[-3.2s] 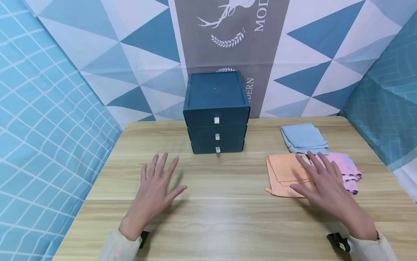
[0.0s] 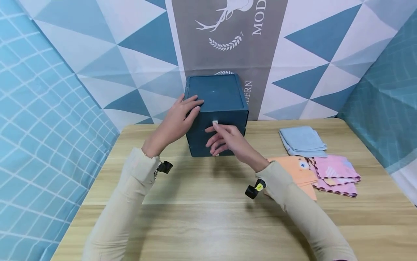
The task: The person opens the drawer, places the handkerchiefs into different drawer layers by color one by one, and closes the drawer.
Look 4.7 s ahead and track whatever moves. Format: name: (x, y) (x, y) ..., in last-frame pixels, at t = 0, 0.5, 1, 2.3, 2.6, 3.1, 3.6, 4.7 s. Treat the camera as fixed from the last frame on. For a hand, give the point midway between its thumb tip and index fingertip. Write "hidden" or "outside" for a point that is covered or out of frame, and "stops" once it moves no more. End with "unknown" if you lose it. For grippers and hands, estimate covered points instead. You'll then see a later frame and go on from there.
dark teal drawer with white tab: (215, 120) (215, 120) (216, 122) (216, 133) (217, 137) (217, 142) (218, 148) (219, 155)
right hand: (205, 127) (204, 128) (207, 133) (208, 146) (208, 150) (208, 155) (209, 162) (209, 178)

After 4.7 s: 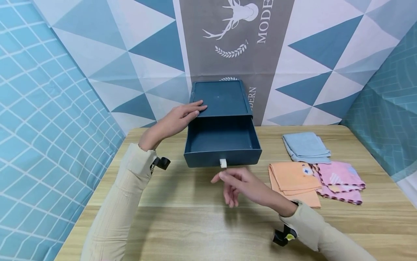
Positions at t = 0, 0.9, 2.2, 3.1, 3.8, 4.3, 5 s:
folded orange handkerchief: (295, 183) (295, 183) (295, 183) (292, 182) (289, 188) stops
right hand: (213, 180) (253, 187) (293, 163) (297, 167) (298, 172) (296, 170) (292, 168)

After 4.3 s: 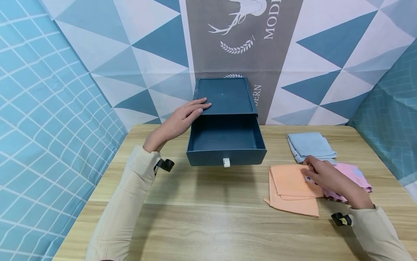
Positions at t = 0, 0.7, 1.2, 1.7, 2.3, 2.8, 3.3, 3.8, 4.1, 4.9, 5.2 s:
folded orange handkerchief: (293, 189) (293, 189) (292, 185) (294, 184) (302, 170) (307, 163) (319, 148) (327, 134) (326, 125) (299, 113) (281, 110)
right hand: (301, 170) (297, 169) (297, 165) (300, 164) (313, 157) (325, 148) (343, 135) (363, 121) (367, 112) (341, 100) (324, 93)

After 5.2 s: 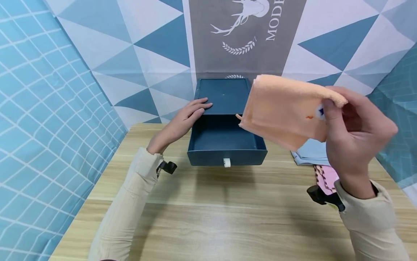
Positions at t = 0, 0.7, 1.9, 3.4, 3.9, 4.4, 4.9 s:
folded orange handkerchief: (289, 110) (249, 106) (226, 130) stops
right hand: (327, 95) (281, 85) (238, 115) (242, 125) (245, 123) (253, 125) (253, 156)

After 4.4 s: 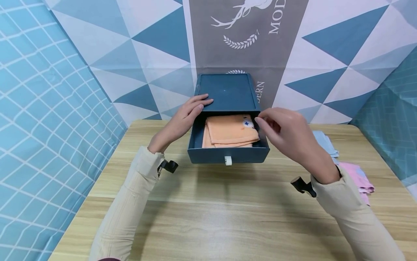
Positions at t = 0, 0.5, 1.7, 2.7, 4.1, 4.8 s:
dark teal drawer with white tab: (228, 155) (228, 155) (228, 155) (229, 154) (228, 143) (226, 131)
right hand: (255, 123) (254, 155) (224, 176) (212, 163) (212, 153) (213, 145)

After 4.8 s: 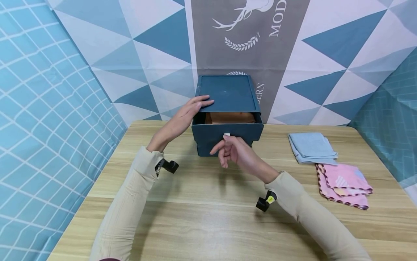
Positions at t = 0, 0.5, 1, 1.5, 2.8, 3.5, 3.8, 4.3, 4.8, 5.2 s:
dark teal drawer with white tab: (227, 132) (227, 124) stops
dark teal drawer with white tab: (222, 144) (222, 144) (222, 144) (222, 144) (225, 136) (225, 137) (225, 137) (225, 140) (226, 144) (226, 145)
right hand: (214, 145) (215, 136) (216, 131) (222, 139) (213, 143) (215, 144) (215, 144) (214, 148) (215, 153) (215, 155)

